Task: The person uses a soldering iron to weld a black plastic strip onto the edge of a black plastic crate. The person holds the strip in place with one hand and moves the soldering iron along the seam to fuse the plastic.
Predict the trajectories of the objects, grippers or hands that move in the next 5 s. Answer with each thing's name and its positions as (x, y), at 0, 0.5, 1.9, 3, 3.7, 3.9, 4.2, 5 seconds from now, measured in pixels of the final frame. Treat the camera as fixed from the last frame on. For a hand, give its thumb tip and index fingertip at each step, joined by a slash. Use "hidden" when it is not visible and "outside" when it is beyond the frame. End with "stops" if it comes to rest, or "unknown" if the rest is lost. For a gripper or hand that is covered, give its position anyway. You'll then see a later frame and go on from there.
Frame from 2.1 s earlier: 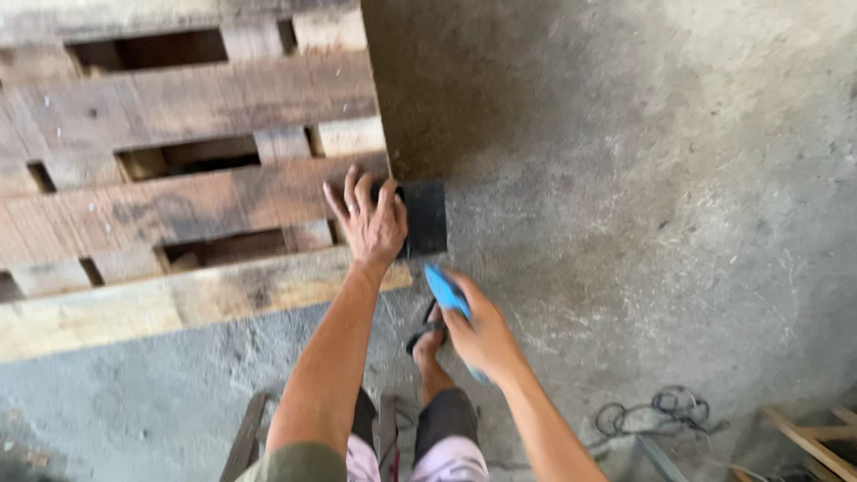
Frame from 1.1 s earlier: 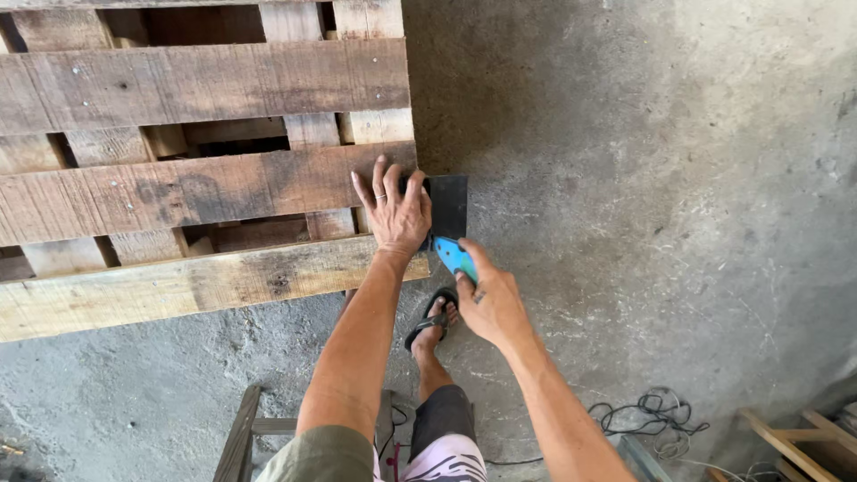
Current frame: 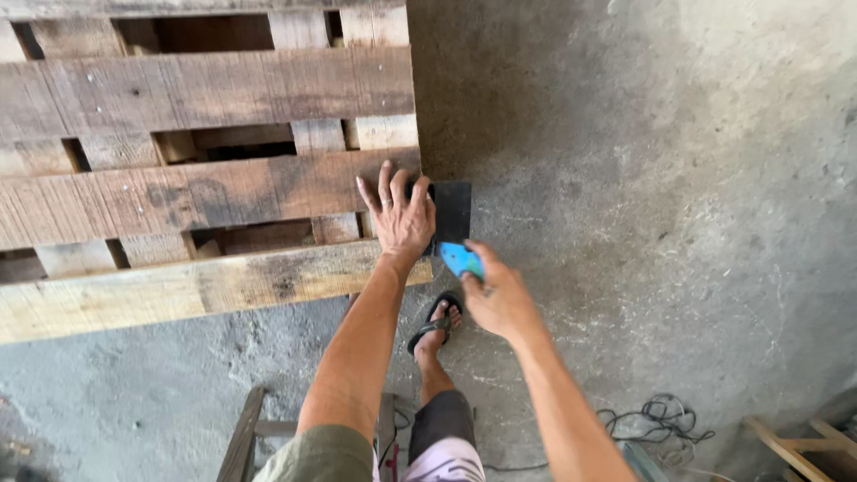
small hand saw with blue and green handle: (461, 260) (474, 265) (454, 266) (528, 289) outside outside outside outside
flat black rectangular plastic piece: (453, 212) (450, 212) (444, 220) (445, 261) outside outside outside outside
ribbed black plastic offcut: (418, 194) (415, 192) (419, 207) (421, 256) outside outside (283, 478) (522, 356)
left hand: (426, 202)/(424, 182) (424, 200)/(422, 181) (419, 208)/(415, 191) (419, 247)/(413, 229) outside (371, 476)/(395, 465) (329, 402)/(331, 386) (535, 343)/(526, 337)
right hand: (469, 278)/(470, 245) (479, 282)/(475, 249) (458, 284)/(457, 250) (505, 314)/(511, 311) outside outside outside outside

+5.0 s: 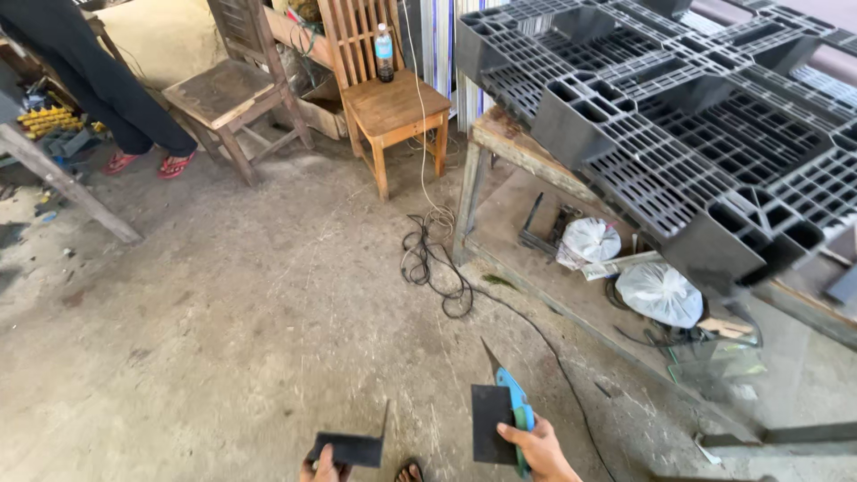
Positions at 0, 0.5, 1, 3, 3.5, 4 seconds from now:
small hand saw with blue and green handle: (513, 392) (580, 347) (593, 218) hidden (686, 65) (686, 65)
flat black rectangular plastic piece: (493, 423) (550, 362) (565, 242) (540, 181) (673, 200) (679, 269)
ribbed black plastic offcut: (348, 449) (532, 257) hidden hidden hidden hidden
left hand: (331, 443)/(327, 448) (512, 247)/(495, 252) (545, 247)/(540, 249) (517, 171)/(513, 173) (665, 195)/(661, 194) (655, 250)/(660, 247)
right hand: (499, 426)/(500, 416) (557, 367)/(558, 362) (570, 245)/(574, 243) (549, 177)/(550, 170) (673, 227)/(669, 216) (689, 292)/(690, 283)

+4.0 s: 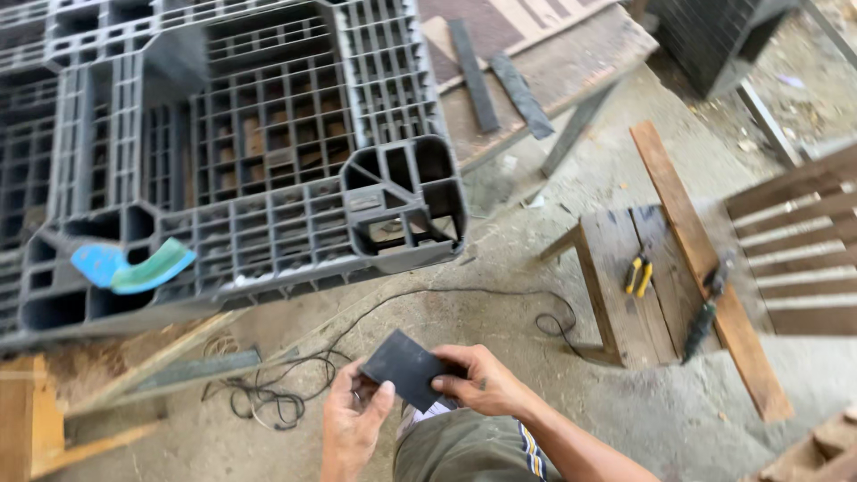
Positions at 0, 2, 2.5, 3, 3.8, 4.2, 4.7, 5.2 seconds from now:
flat black rectangular plastic piece: (404, 368) (501, 256) (494, 253) (501, 249) (506, 252) (502, 250) stops
soldering iron with green and black handle: (712, 295) (744, 304) (759, 309) (675, 299) (658, 281) (665, 276) (663, 274) (641, 272)
left hand: (374, 386)/(369, 365) (500, 267)/(485, 267) (488, 263)/(475, 263) (497, 264)/(489, 260) (503, 261)/(489, 257) (501, 258)/(486, 256) (498, 255)/(483, 254) (495, 254)/(485, 260)
right hand: (436, 385)/(425, 370) (699, 332)/(711, 330) (717, 346)/(737, 336) (669, 359)/(670, 327) (665, 342)/(643, 304) (674, 345)/(650, 297) (664, 338)/(641, 297) (628, 334)/(606, 297)

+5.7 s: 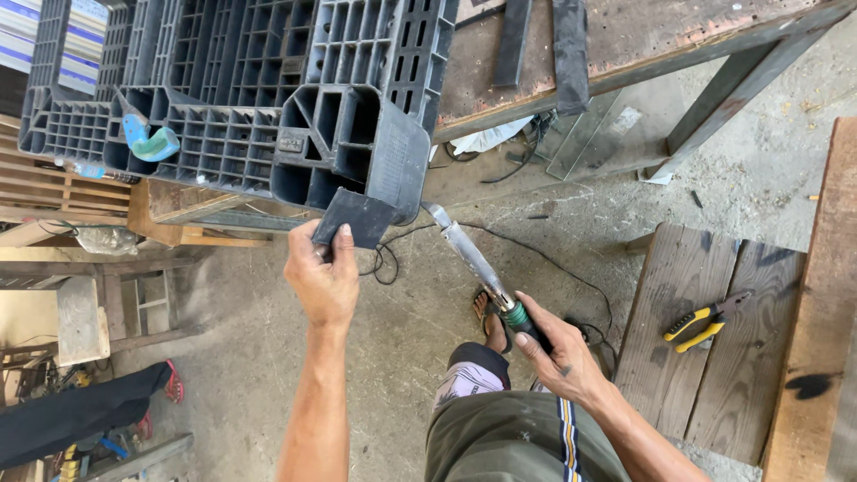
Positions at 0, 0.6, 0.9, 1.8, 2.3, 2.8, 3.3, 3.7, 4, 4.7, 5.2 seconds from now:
soldering iron with green and black handle: (497, 291) (496, 292) (496, 293) (502, 299) (499, 299) (485, 279) (484, 271) (489, 262) (492, 258) stops
right hand: (519, 338)/(523, 293) (518, 339)/(521, 295) (518, 339)/(522, 297) (520, 345)/(526, 308) (515, 344)/(520, 306) (507, 319)/(508, 280) (506, 310)/(506, 270) (513, 302)/(512, 256) (515, 297)/(517, 250) (504, 288)/(519, 260) (505, 286)/(521, 257)

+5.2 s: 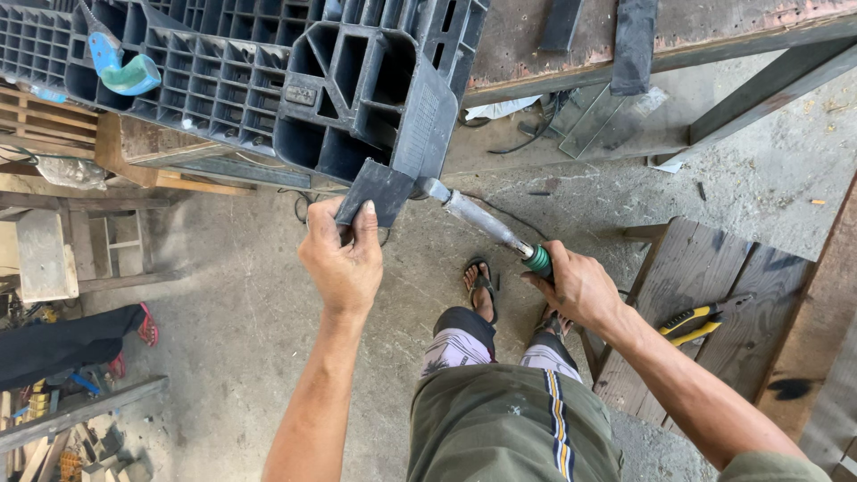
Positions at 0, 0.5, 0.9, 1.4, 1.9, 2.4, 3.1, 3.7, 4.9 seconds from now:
soldering iron with green and black handle: (516, 244) (515, 243) (520, 247) (522, 267) (512, 264) (510, 259) (513, 252) (516, 248) (516, 246)
right hand: (528, 279)/(548, 249) (528, 278)/(546, 249) (531, 282)/(549, 253) (525, 310)/(543, 284) (523, 297)/(533, 276) (519, 292)/(531, 268) (522, 285)/(538, 261) (525, 282)/(541, 256) (526, 278)/(543, 256)

